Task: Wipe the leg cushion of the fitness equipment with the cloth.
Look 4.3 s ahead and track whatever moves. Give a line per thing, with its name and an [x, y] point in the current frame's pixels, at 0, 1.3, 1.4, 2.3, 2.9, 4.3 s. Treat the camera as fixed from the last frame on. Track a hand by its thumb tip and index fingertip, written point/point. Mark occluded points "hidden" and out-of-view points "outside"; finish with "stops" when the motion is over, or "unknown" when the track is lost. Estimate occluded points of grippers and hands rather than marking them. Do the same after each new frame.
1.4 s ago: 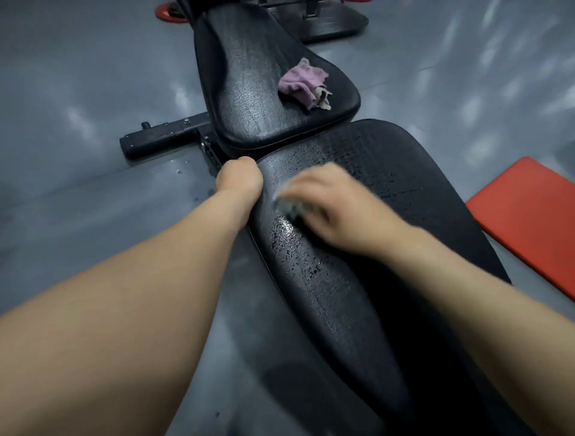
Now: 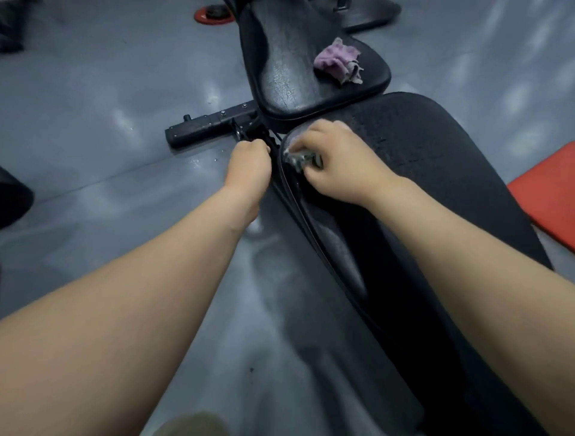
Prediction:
pale green cloth: [301, 158] [395, 217] [419, 198] [449, 200] [447, 214] [397, 248]
left hand: [264, 151]/[269, 153] [342, 165]/[335, 162] stops
right hand: [309, 167]/[293, 158] [407, 227]/[385, 209] [434, 209]/[414, 187] [455, 210]/[449, 192] [451, 227]/[450, 211] [405, 257]/[400, 239]

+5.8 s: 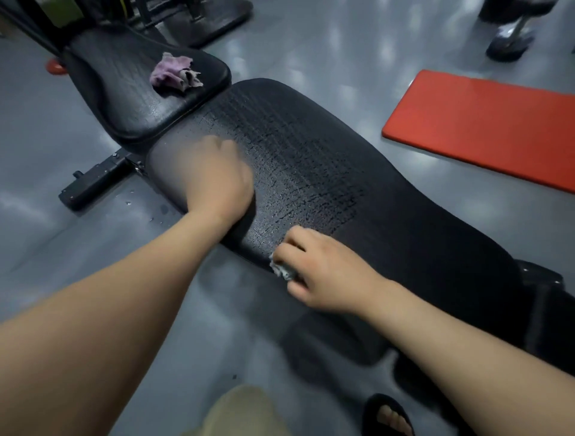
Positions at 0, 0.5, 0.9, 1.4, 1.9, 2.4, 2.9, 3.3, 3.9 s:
pale green cloth: [282, 268] [314, 276] [405, 202] [425, 191] [376, 175] [370, 185] [398, 225] [375, 221] [369, 211]
left hand: [238, 165]/[229, 160] [292, 197]/[286, 187] stops
right hand: [291, 278]/[282, 261] [322, 285]/[308, 267] [411, 211]/[412, 196] [431, 198]/[431, 188] [380, 174]/[385, 173] [387, 162]/[392, 172] [374, 185]/[376, 187] [387, 178]/[402, 177] [350, 230]/[354, 197]

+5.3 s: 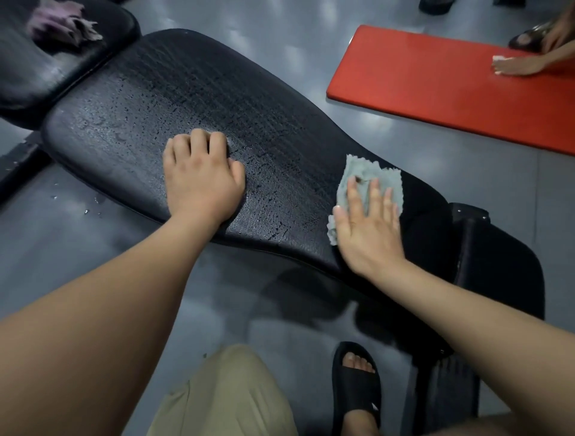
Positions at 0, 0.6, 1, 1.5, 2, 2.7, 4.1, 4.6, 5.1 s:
pale green cloth: [367, 191] [297, 199] [400, 251] [418, 218] [385, 190] [498, 239] [530, 254] [515, 276] [492, 291]
left hand: [227, 159]/[213, 151] [228, 161]/[213, 152] [325, 188]/[323, 167] [336, 200]/[334, 177] stops
right hand: [339, 207]/[352, 180] [277, 236]/[278, 195] [383, 284]/[388, 244] [397, 219]/[417, 193] [381, 185]/[392, 160] [532, 240]/[516, 224] [520, 260]/[539, 257] [493, 287]/[512, 273] [471, 312]/[486, 290]

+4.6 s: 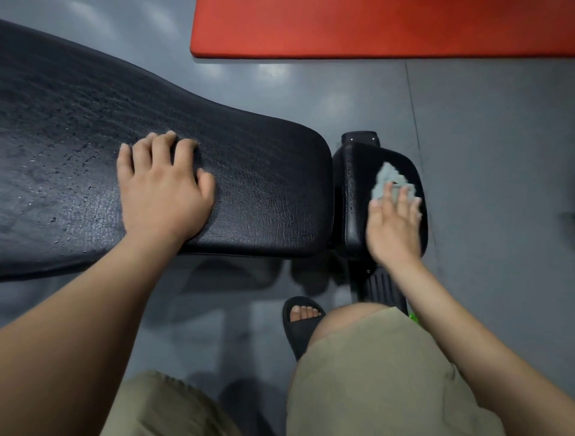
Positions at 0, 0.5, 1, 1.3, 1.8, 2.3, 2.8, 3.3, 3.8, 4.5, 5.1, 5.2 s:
pale green cloth: [392, 184] [375, 206] [383, 174] [370, 193] [351, 180] hidden hidden hidden hidden hidden hidden hidden
left hand: [198, 169]/[185, 144] [197, 169]/[186, 144] [197, 168]/[186, 145] [198, 168]/[186, 144] [187, 167]/[188, 150] outside outside outside outside stops
right hand: [377, 202]/[391, 183] [361, 232]/[372, 207] [376, 190]/[389, 170] [363, 216]/[370, 191] [339, 189]/[343, 171] [49, 137]/[40, 116] outside outside outside outside outside outside

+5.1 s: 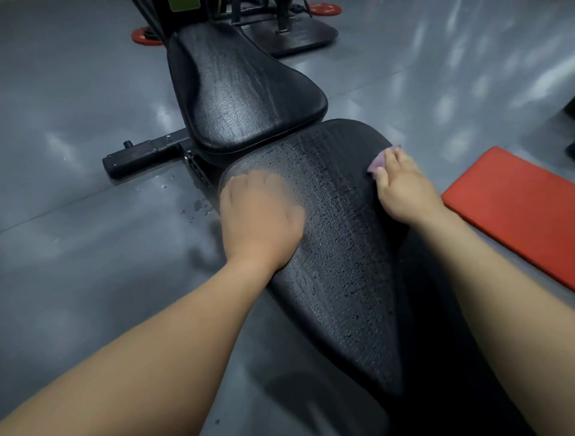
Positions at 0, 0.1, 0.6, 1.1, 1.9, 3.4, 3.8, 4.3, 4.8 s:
purple cloth: [382, 160] [374, 146] [325, 159] [315, 168] [286, 139] [263, 200] [237, 179] [214, 174] [231, 219]
left hand: [286, 205]/[274, 196] [286, 206]/[274, 196] [286, 205]/[274, 195] [283, 205]/[271, 197] [273, 203]/[270, 197] [217, 201]/[219, 192] [219, 201]/[224, 195] [179, 233]/[192, 233] [191, 238]/[202, 235]
right hand: [379, 170]/[389, 154] [372, 151]/[381, 146] [318, 177]/[321, 146] [312, 190]/[310, 157] [284, 151]/[284, 123] [269, 224]/[258, 191] [240, 198]/[232, 166] [208, 187]/[206, 164] [232, 242]/[219, 216]

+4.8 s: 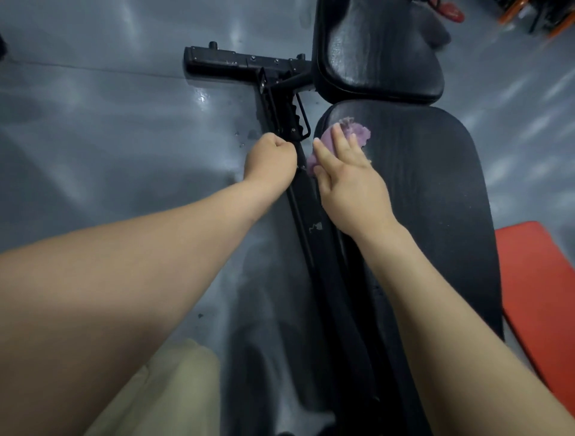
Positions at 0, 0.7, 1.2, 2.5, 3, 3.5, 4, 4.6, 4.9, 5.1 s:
purple cloth: [338, 144] [365, 252] [375, 227] [406, 228] [426, 189] [404, 116] [428, 157] [455, 183] [470, 169] [463, 149]
left hand: [283, 147]/[290, 149] [331, 183]/[322, 161] [324, 179]/[321, 164] [366, 212]/[373, 169] [372, 229]/[376, 187] stops
right hand: [321, 166]/[318, 140] [351, 284]/[350, 248] [357, 247]/[367, 212] [388, 245]/[406, 214] [406, 198]/[428, 179] [388, 125]/[402, 103] [410, 166]/[427, 149] [438, 189]/[453, 173] [462, 173]/[477, 164] [455, 153]/[461, 145]

